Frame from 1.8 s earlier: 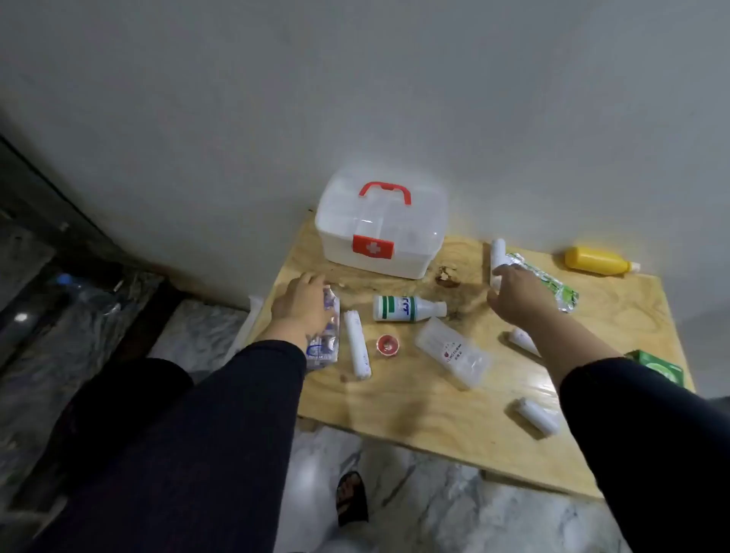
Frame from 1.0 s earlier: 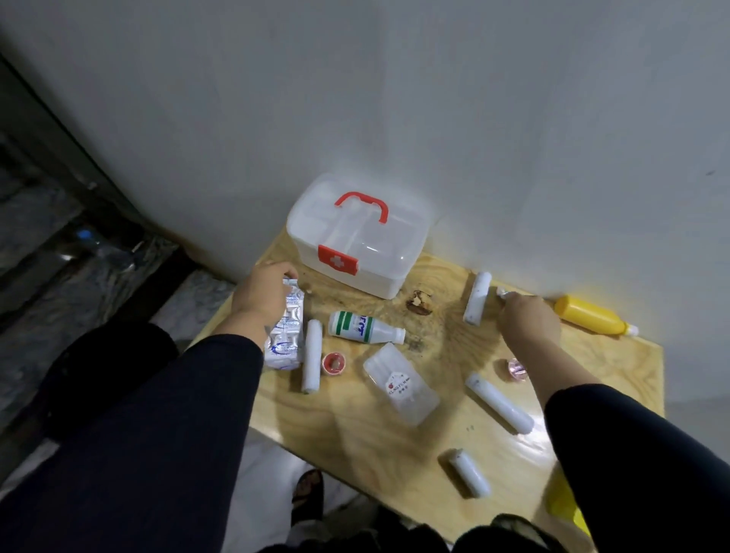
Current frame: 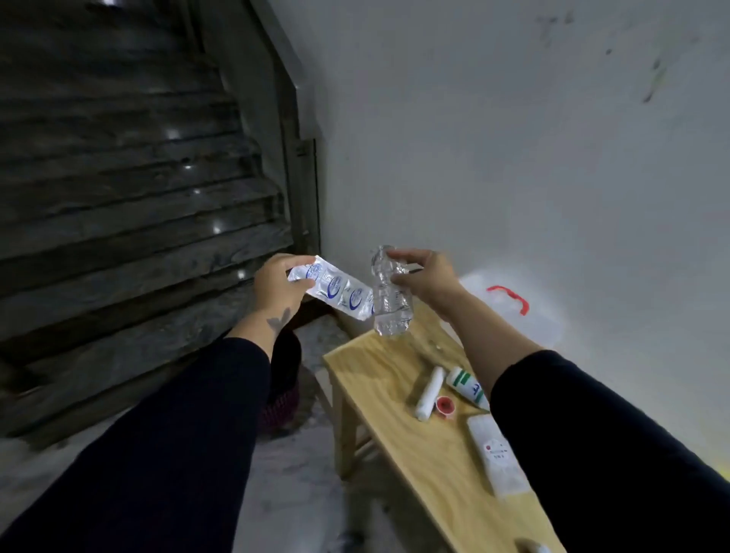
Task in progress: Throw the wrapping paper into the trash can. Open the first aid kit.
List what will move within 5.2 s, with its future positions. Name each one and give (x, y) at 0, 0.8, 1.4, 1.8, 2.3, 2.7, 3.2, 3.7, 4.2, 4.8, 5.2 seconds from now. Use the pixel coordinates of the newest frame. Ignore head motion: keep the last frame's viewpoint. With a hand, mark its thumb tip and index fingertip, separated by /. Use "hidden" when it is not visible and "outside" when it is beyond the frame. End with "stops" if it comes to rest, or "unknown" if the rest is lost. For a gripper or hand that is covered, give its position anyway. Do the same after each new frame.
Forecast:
silver and blue wrapper: (334, 287) (208, 305) (242, 358) (236, 348) hidden hidden hidden hidden hidden hidden hidden
green and silver foil wrapper: (390, 293) (216, 287) (246, 338) (242, 341) (221, 325) hidden hidden hidden hidden hidden hidden
white first aid kit with clear lid and red handle: (511, 310) (511, 310) (511, 310) (511, 310) (511, 310) (511, 310) (511, 310) (495, 325) (484, 316) (495, 313) (497, 310)
left hand: (307, 284)/(312, 260) (187, 295)/(197, 280) (227, 346)/(235, 341) (226, 340)/(234, 335) (258, 279)/(270, 276) (363, 273)/(378, 270) (456, 312)/(482, 285) (457, 308)/(483, 286) (453, 291)/(481, 269) (491, 240)/(516, 223) (493, 244)/(521, 212)
right hand: (395, 282)/(387, 253) (232, 284)/(229, 269) (253, 332)/(248, 326) (250, 341)/(251, 335) (284, 287)/(293, 280) (393, 302)/(408, 287) (467, 332)/(493, 303) (468, 336)/(490, 309) (472, 304)/(485, 283) (499, 326)/(544, 327) (488, 333)/(532, 334)

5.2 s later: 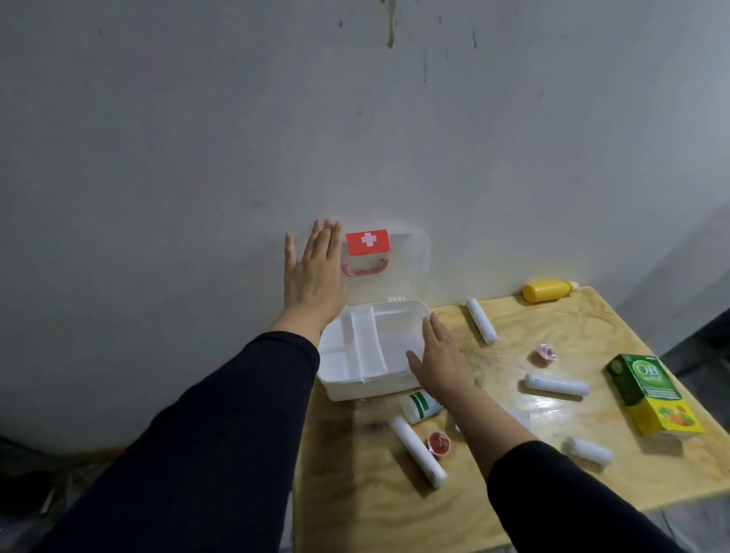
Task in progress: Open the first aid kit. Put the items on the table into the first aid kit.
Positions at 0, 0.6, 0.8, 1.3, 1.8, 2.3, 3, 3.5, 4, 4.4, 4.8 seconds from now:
green and yellow medicine box: (654, 397) (654, 397) (654, 397) (664, 397) (666, 361) (552, 305) (397, 336) (385, 345) (397, 354) stops
clear plastic case: (519, 420) (519, 420) (519, 420) (519, 420) (519, 420) (519, 420) (519, 420) (519, 420) (519, 420) (497, 423) (519, 386)
left hand: (334, 266)/(331, 216) (439, 325)/(454, 285) (516, 393)/(532, 354) (626, 424)/(619, 385) (620, 395)/(607, 362) (507, 349)/(489, 318) (392, 361)/(352, 326) (383, 360)/(348, 327) stops
right hand: (406, 346)/(429, 311) (498, 380)/(508, 350) (585, 421)/(595, 394) (670, 439)/(696, 418) (691, 395)/(696, 375) (585, 323)/(575, 295) (406, 340)/(398, 317) (397, 343)/(378, 330) (477, 374)/(471, 360) (506, 451)/(499, 420) (533, 410)/(526, 379)

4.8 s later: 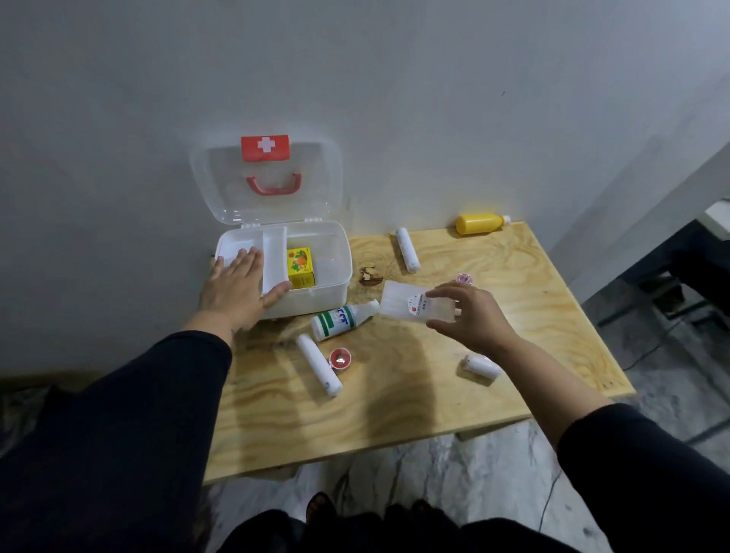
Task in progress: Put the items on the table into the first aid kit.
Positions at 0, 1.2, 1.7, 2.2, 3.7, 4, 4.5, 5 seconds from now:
clear plastic case: (416, 303) (299, 256) stops
white bottle with green label: (341, 320) (341, 320) (341, 320) (345, 319) (324, 253) (324, 245) stops
left hand: (286, 281)/(258, 248) (287, 278)/(257, 244) (286, 279)/(256, 246) (287, 280)/(257, 247) (287, 275)/(255, 241) (337, 226)/(326, 196) (451, 232)/(437, 223) (467, 237)/(453, 233)
right hand: (429, 327)/(428, 298) (287, 264)/(287, 241) (357, 262)/(350, 248) (374, 316)/(364, 301) (330, 232)/(318, 220) (370, 223)/(359, 210) (501, 225)/(491, 213) (508, 230)/(498, 221)

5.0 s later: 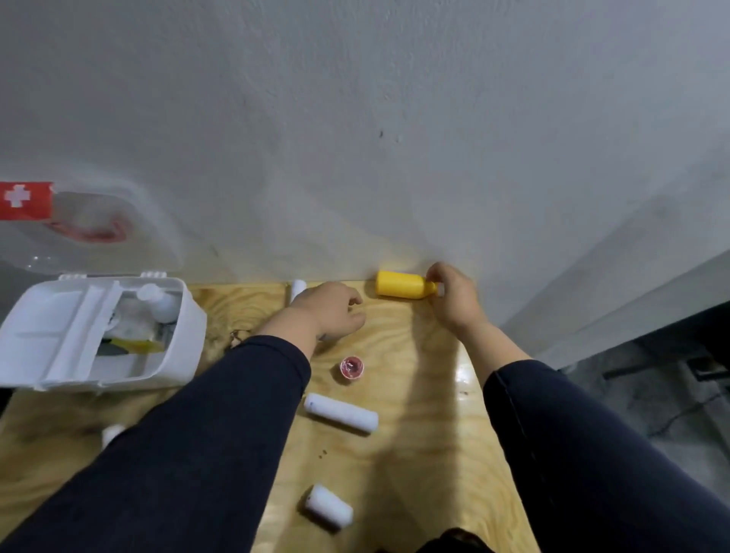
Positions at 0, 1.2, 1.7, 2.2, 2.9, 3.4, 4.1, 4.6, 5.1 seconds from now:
yellow bottle with white cap: (406, 285) (114, 324) (156, 345) (156, 343) stops
long white bandage roll: (298, 291) (298, 291) (298, 291) (298, 291) (298, 291) (298, 312) (230, 282) (36, 312) (77, 330)
long white bandage roll: (341, 413) (341, 413) (341, 413) (341, 413) (316, 393) (321, 278) (246, 270) (43, 300) (85, 330)
left hand: (364, 313)/(360, 298) (101, 374)/(97, 314) (111, 370)/(96, 315) (147, 336)/(160, 289) (250, 400)/(264, 362) (260, 341)/(265, 307) (183, 311)/(202, 271) (33, 381)/(39, 329) (19, 379)/(35, 339)
right hand: (437, 299)/(427, 285) (85, 299)/(93, 276) (146, 334)/(137, 315) (220, 356)/(217, 331) (316, 414)/(306, 405) (287, 300)/(311, 291) (213, 284)/(233, 261) outside/(27, 270) (63, 364)/(63, 316)

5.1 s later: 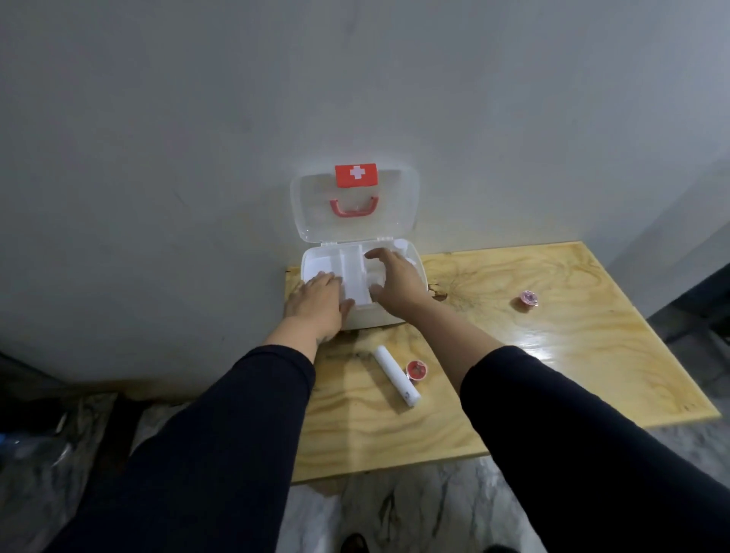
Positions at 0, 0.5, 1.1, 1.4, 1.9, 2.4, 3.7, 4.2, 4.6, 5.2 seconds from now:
long white bandage roll: (397, 376) (397, 376) (397, 376) (397, 376) (366, 358) (363, 287) (353, 276) stops
long white bandage roll: (373, 265) (376, 283) stops
long white bandage roll: (384, 265) (387, 289) stops
short white bandage roll: (556, 383) (556, 383) (529, 375) (489, 347) (421, 299) (351, 250) hidden (327, 295) stops
small red tape roll: (528, 299) (528, 299) (528, 299) (528, 299) (528, 299) (528, 299) hidden (530, 296) (508, 305) hidden
left hand: (351, 295)/(340, 276) (471, 314)/(465, 293) (482, 374)/(472, 357) (419, 368)/(412, 348) (309, 339)/(298, 327) (330, 295)/(303, 266) (422, 284)/(418, 271) (492, 302)/(480, 289) (480, 319)/(464, 310) (389, 370)/(366, 356)
right hand: (378, 283)/(369, 254) (517, 317)/(496, 304) (536, 374)/(515, 375) (457, 346)/(435, 346) (380, 362)/(356, 346) (351, 258)/(342, 238) (444, 293)/(444, 276) (532, 297)/(523, 288) (522, 303)/(503, 302) (418, 372)/(397, 369)

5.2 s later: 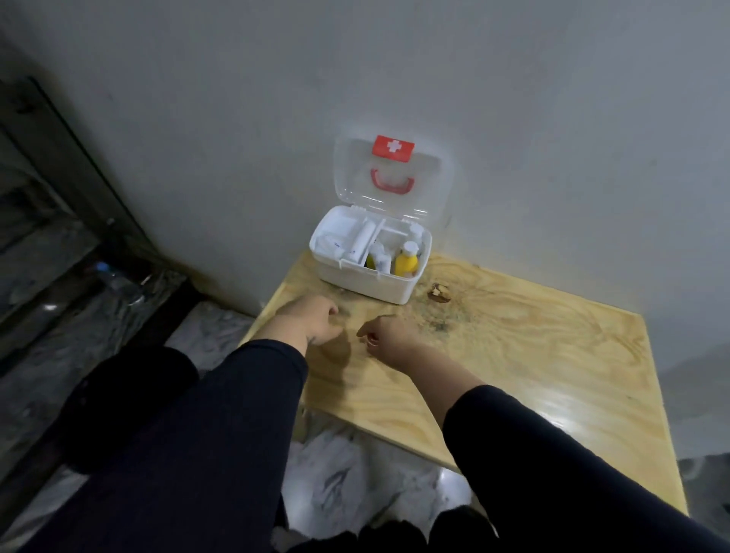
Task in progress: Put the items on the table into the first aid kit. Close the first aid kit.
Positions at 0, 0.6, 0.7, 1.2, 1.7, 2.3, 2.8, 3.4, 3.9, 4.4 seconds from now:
white first aid kit with clear lid and red handle: (379, 222) (379, 222) (379, 222) (379, 222) (379, 222) (367, 210) (361, 219) (360, 241) (370, 235) (372, 231)
small red tape roll: (371, 339) (353, 220) (352, 211) (334, 215) (337, 210) stops
small red tape roll: hidden hidden hidden (346, 204) (344, 224) (341, 225) (341, 225) (341, 225) hidden hidden
left hand: (344, 327)/(337, 310) (309, 265)/(306, 253) (326, 259)/(318, 245) (341, 255)/(336, 220) (339, 259)/(335, 220) (349, 149)/(342, 120) (345, 182)/(345, 148) (338, 262)/(338, 227) (354, 248)/(360, 207) (357, 245)/(363, 204)
right hand: (372, 344)/(358, 334) (352, 220)/(344, 214) (352, 210)/(345, 203) (341, 205)/(344, 192) (344, 226)/(346, 223) (391, 168)/(398, 134) (391, 208)/(391, 177) (366, 290)/(368, 265) (370, 255)/(391, 220) (369, 255)/(392, 219)

